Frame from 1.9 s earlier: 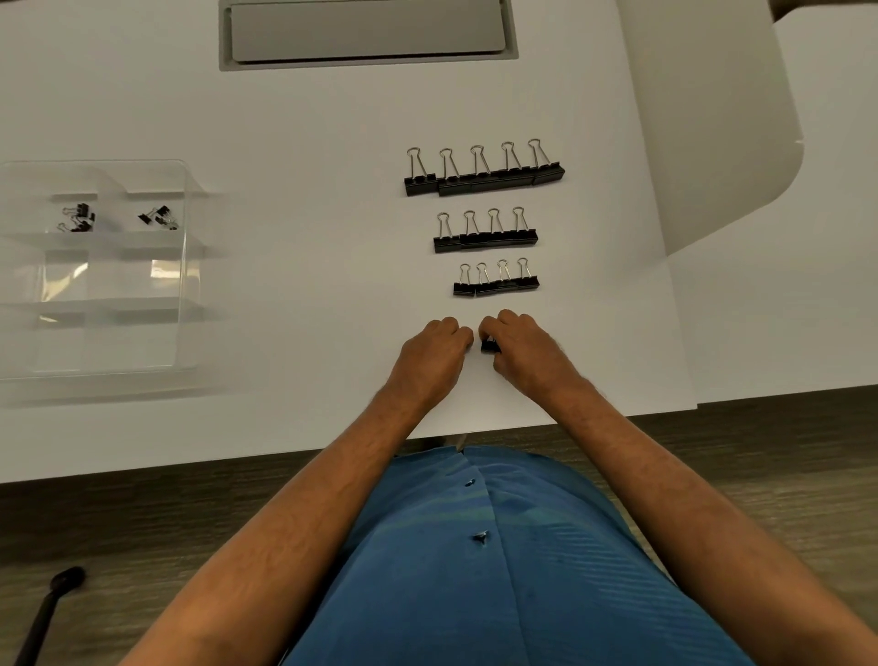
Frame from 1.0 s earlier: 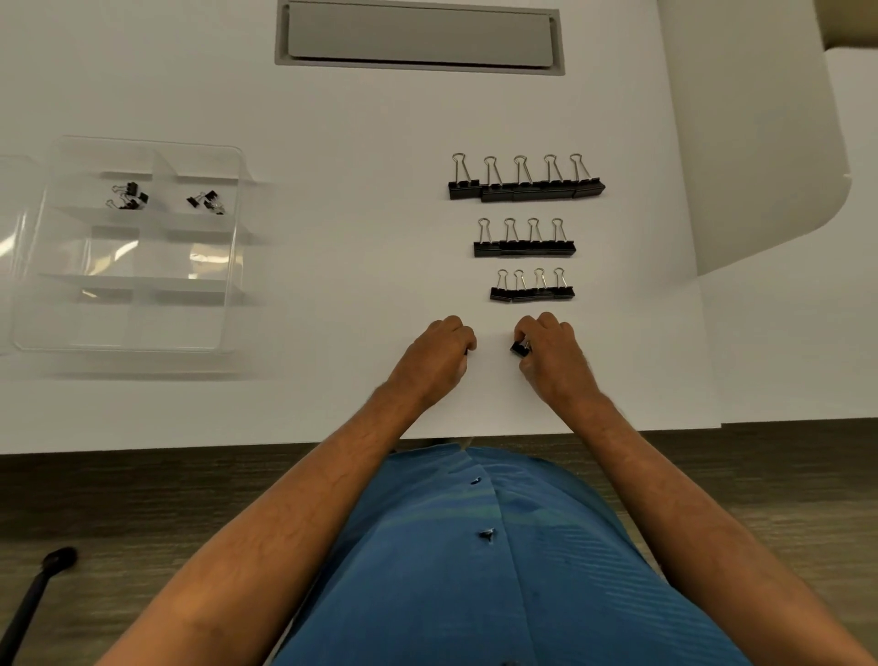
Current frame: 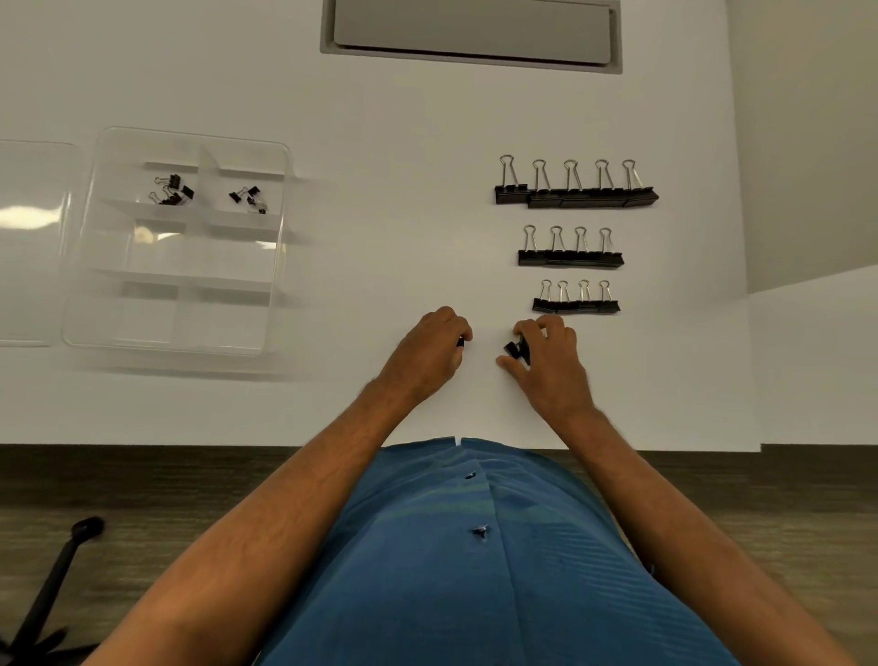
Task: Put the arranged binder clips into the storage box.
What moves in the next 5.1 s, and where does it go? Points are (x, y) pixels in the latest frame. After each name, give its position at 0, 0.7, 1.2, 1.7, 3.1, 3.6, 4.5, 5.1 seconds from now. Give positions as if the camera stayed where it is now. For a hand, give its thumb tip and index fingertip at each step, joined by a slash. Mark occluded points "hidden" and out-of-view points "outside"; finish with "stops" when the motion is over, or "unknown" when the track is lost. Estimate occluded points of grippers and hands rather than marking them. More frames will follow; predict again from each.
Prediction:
bunch of small black binder clips: (460, 342) (465, 341) (459, 342) (432, 333) hidden (250, 257) (247, 266) (247, 266)
bunch of small black binder clips: (517, 349) (518, 350) (518, 351) (504, 339) (261, 260) (252, 249) (265, 252) (265, 252)
bunch of medium black binder clips: (598, 303) (598, 303) (598, 303) (598, 303) (598, 303) (598, 303) (598, 303) (618, 317)
left hand: (457, 344)/(466, 334) (467, 343)/(474, 335) (459, 343)/(465, 334) (430, 334)/(436, 325) (229, 261)/(232, 248) (226, 256)/(224, 234) (528, 314)/(536, 296) (544, 309)/(558, 302)
right hand: (502, 361)/(518, 337) (538, 361)/(526, 352) (536, 357)/(522, 351) (500, 344)/(493, 337) (245, 245)/(236, 242) (244, 239)/(231, 229) (603, 323)/(598, 294) (623, 326)/(617, 311)

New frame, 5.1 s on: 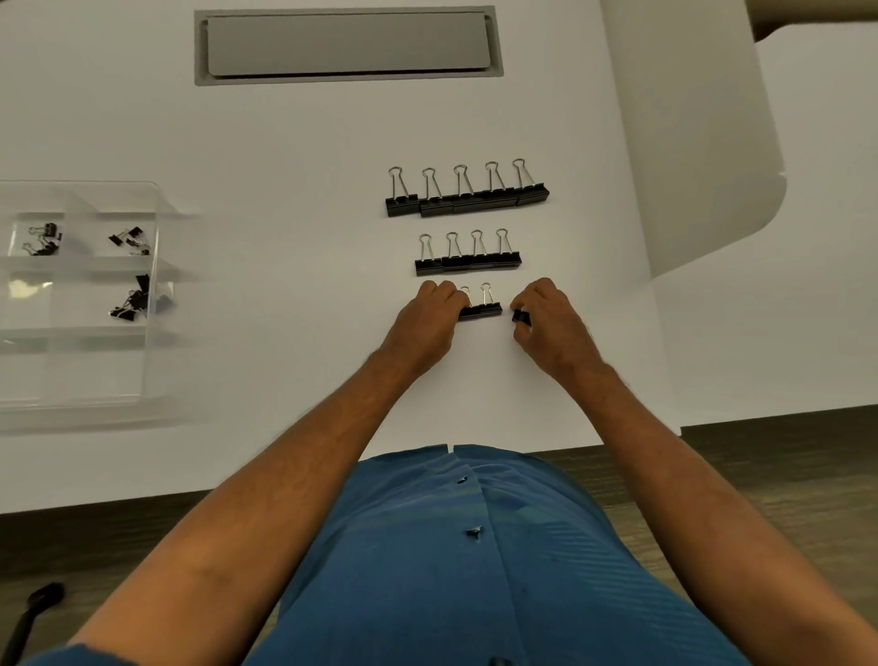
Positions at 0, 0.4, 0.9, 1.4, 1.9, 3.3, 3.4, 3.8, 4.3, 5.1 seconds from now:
bunch of medium black binder clips: (462, 312) (464, 309) (478, 310) (473, 320) (372, 314) (27, 320) (25, 322) (28, 311) stops
bunch of medium black binder clips: (521, 316) (485, 309) (492, 313) (491, 316) (417, 324) (23, 300) (23, 304) (20, 307) (39, 309) (39, 309)
left hand: (444, 317)/(458, 308) (451, 310)/(463, 292) (473, 312)/(477, 301) (464, 320)/(465, 314) (369, 319)/(373, 312) outside (0, 322)/outside (3, 322)/outside (121, 284)/(116, 259) (429, 276)/(436, 258)
right hand: (526, 324)/(517, 310) (497, 318)/(484, 303) (490, 319)/(490, 308) (499, 328)/(490, 319) (406, 328)/(405, 319) (14, 307)/outside (15, 312)/outside (13, 308)/outside (190, 268)/(183, 259) (515, 273)/(504, 253)

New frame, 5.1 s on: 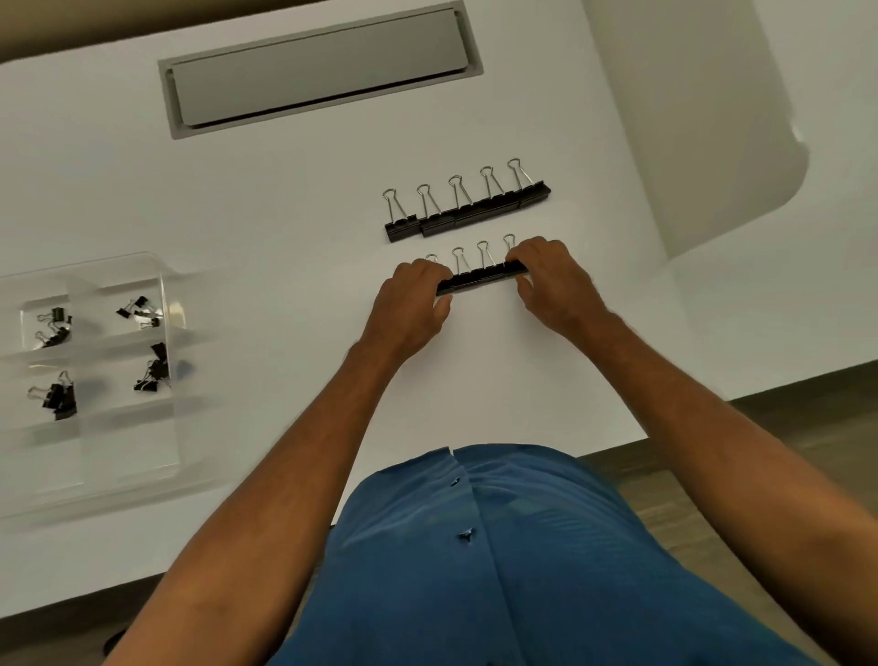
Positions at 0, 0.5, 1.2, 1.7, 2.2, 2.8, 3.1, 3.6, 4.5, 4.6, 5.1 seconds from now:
bunch of large black binder clips: (454, 280) (457, 282) (448, 279) (475, 279) (468, 287) (334, 352) (208, 395) (163, 430) (149, 444) (142, 440) (142, 440)
bunch of large black binder clips: (505, 269) (513, 270) (491, 274) (491, 271) (491, 273) (380, 337) (257, 368) (152, 430) (165, 451) (166, 439) (166, 439)
left hand: (444, 300)/(447, 280) (448, 288)/(454, 270) (449, 282)/(450, 255) (482, 283)/(478, 267) (469, 292)/(471, 278) (333, 366)/(332, 343) (196, 413)/(189, 390) (141, 452)/(135, 437) (125, 460)/(113, 433) (124, 459)/(111, 430) (198, 388)/(188, 355)
right hand: (529, 281)/(515, 262) (529, 274)/(519, 262) (502, 281)/(491, 268) (500, 276)/(491, 267) (499, 283)/(490, 274) (372, 355)/(365, 341) (238, 392)/(225, 376) (132, 455)/(112, 447) (148, 460)/(122, 448) (143, 455)/(121, 441) (282, 362)/(267, 351)

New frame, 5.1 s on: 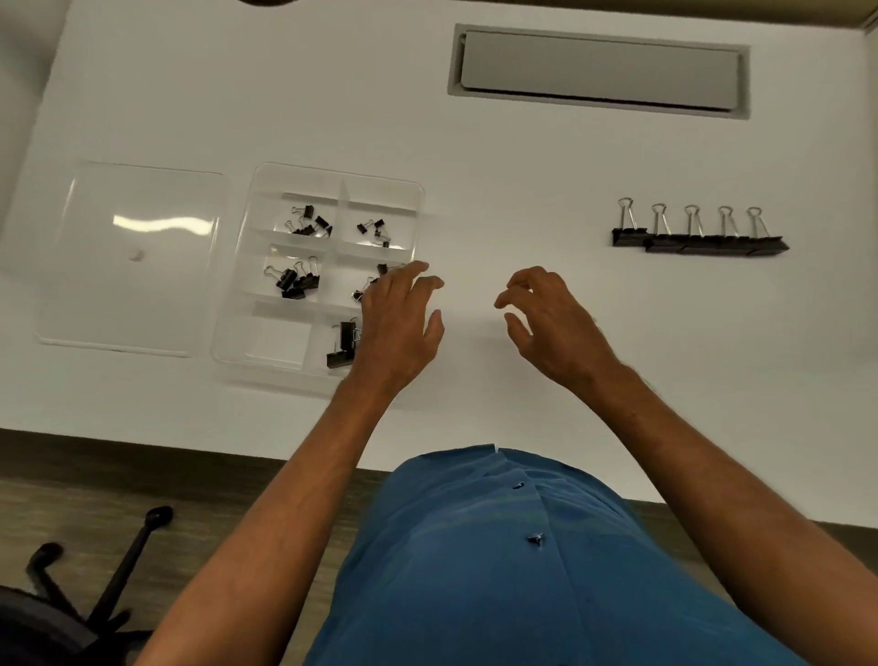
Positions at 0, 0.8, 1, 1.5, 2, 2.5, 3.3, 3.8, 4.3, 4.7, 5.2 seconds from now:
bunch of extra-large black binder clips: (649, 239) (649, 239) (646, 239) (632, 239) (665, 238) (659, 248) (638, 256) (534, 287) (349, 323) (285, 335) (271, 338)
bunch of extra-large black binder clips: (750, 243) (750, 243) (747, 245) (761, 249) (724, 242) (725, 247) (680, 259) (600, 294) (403, 306) (296, 318) (276, 332)
left hand: (438, 315)/(440, 283) (633, 261)/(643, 236) (629, 253)/(638, 228) (632, 243)/(634, 230) (678, 242)/(679, 226) (669, 251)/(664, 235) (644, 261)/(644, 245) (535, 301)/(529, 283) (350, 338)/(341, 317) (274, 345)/(270, 328) (261, 354)/(253, 332)
right hand: (519, 318)/(509, 304) (760, 278)/(765, 245) (780, 272)/(772, 235) (785, 260)/(774, 240) (751, 248)/(736, 234) (751, 254)/(734, 231) (710, 265)/(702, 252) (599, 309)/(600, 292) (405, 322)/(397, 301) (296, 334)/(283, 314) (279, 349)/(257, 332)

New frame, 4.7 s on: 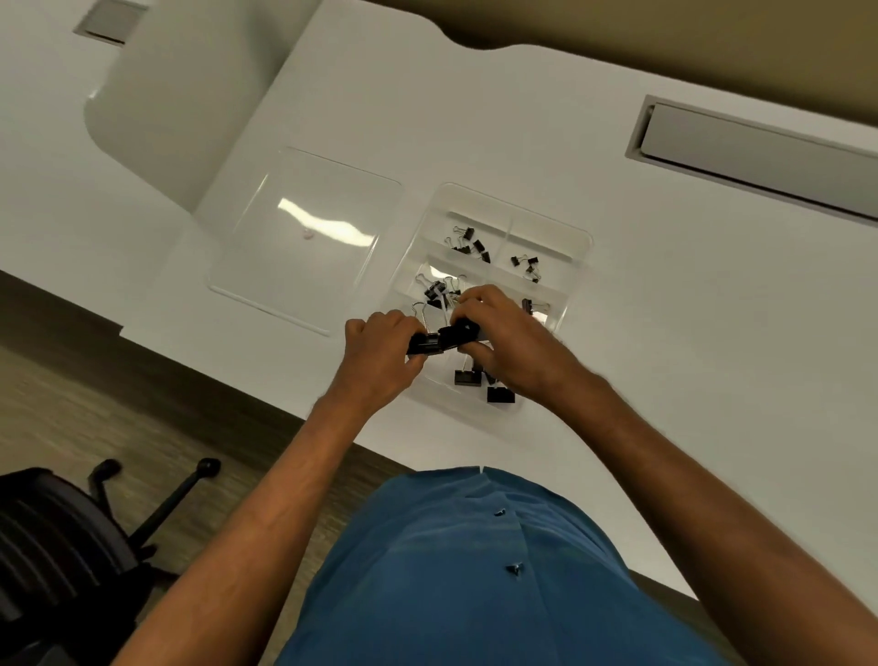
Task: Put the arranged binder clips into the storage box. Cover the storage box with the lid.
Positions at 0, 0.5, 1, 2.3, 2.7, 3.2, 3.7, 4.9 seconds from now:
bunch of extra-large black binder clips: (425, 342) (407, 340) (396, 340) (405, 347) stops
bunch of extra-large black binder clips: (460, 332) (427, 339) (417, 346) (442, 342) stops
clear plastic lid: (309, 236) (309, 236) (309, 236) (309, 236) (309, 236) (310, 237) (300, 240) (493, 249)
left hand: (423, 350)/(422, 334) (404, 354)/(401, 332) (400, 353)/(391, 317) (365, 336)/(357, 309) (278, 269)/(268, 245) (250, 240)/(230, 219) (231, 193)/(230, 199) (406, 213)/(409, 195)
right hand: (459, 348)/(453, 326) (426, 355)/(413, 334) (428, 353)/(410, 327) (416, 334)/(414, 299) (340, 259)/(343, 224) (332, 252)/(379, 239) (315, 230)/(349, 233) (564, 294)/(591, 271)

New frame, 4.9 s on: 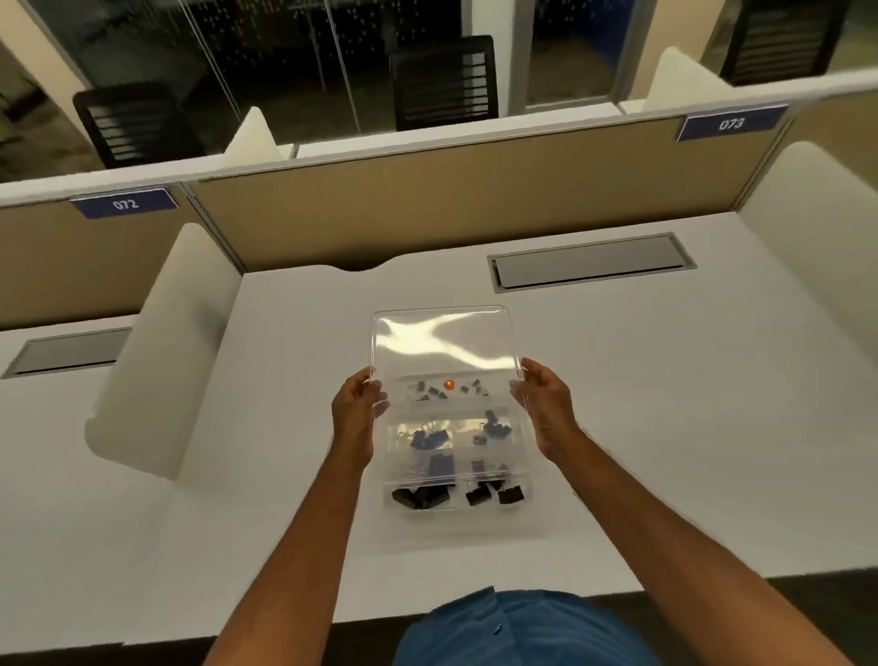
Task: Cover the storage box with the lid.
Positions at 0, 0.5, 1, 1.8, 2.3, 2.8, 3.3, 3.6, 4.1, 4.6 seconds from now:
clear plastic lid: (449, 387) (454, 427) stops
left hand: (380, 391)/(376, 378) (385, 425)/(383, 414) (388, 418)/(383, 415) (383, 374)/(388, 397) (385, 363)/(393, 392) (435, 343)/(416, 362) (500, 336)/(474, 351) (504, 338)/(474, 352) (479, 357)/(467, 341) (423, 425)/(402, 395)
right hand: (513, 393)/(520, 371) (513, 420)/(521, 402) (513, 418)/(519, 397) (485, 413)/(514, 381) stops

